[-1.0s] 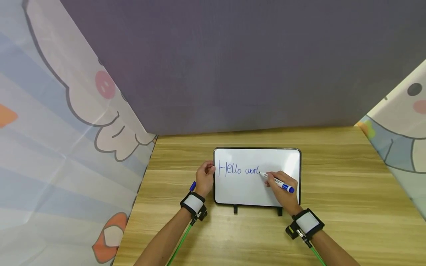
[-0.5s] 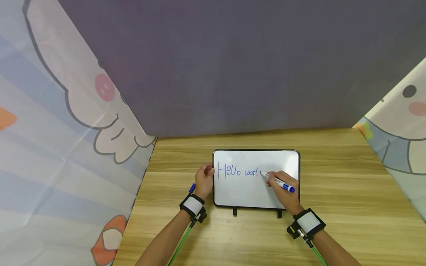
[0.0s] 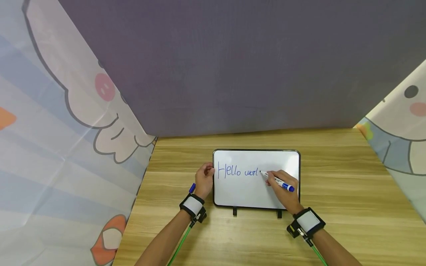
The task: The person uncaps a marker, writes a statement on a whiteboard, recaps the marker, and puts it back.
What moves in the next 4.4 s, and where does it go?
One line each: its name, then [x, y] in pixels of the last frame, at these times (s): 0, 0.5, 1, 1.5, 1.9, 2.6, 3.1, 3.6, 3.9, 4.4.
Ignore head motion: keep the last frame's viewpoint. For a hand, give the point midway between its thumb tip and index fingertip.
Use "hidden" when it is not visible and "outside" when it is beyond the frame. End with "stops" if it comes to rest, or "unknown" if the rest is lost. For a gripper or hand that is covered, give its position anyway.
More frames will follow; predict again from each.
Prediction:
white and blue marker: [278, 181] [278, 180] [277, 183] [279, 178] [279, 182] [286, 182] [286, 180] [286, 185] stops
right hand: [270, 177] [270, 176] [270, 179] [272, 174] [271, 178] [279, 177] [280, 176] [279, 181] stops

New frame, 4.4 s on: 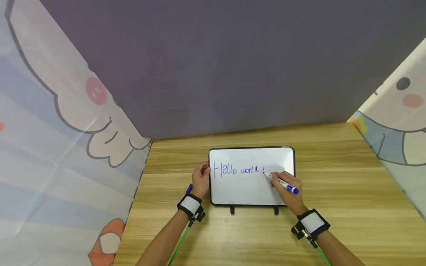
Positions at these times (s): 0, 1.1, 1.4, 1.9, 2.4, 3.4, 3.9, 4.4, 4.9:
white and blue marker: [282, 183] [302, 173] [300, 175] [295, 177] [270, 177] [264, 178] [264, 174] [257, 175] [315, 174]
blue marker cap: [190, 188] [190, 187] [190, 186] [190, 181] [221, 172] [242, 177] [242, 173] [240, 173] [310, 157]
left hand: [208, 168] [190, 189] [190, 190] [192, 183] [222, 174] [245, 178] [244, 177] [243, 176] [241, 172]
right hand: [275, 180] [294, 168] [293, 170] [287, 171] [260, 173] [254, 177] [255, 175] [256, 181] [317, 182]

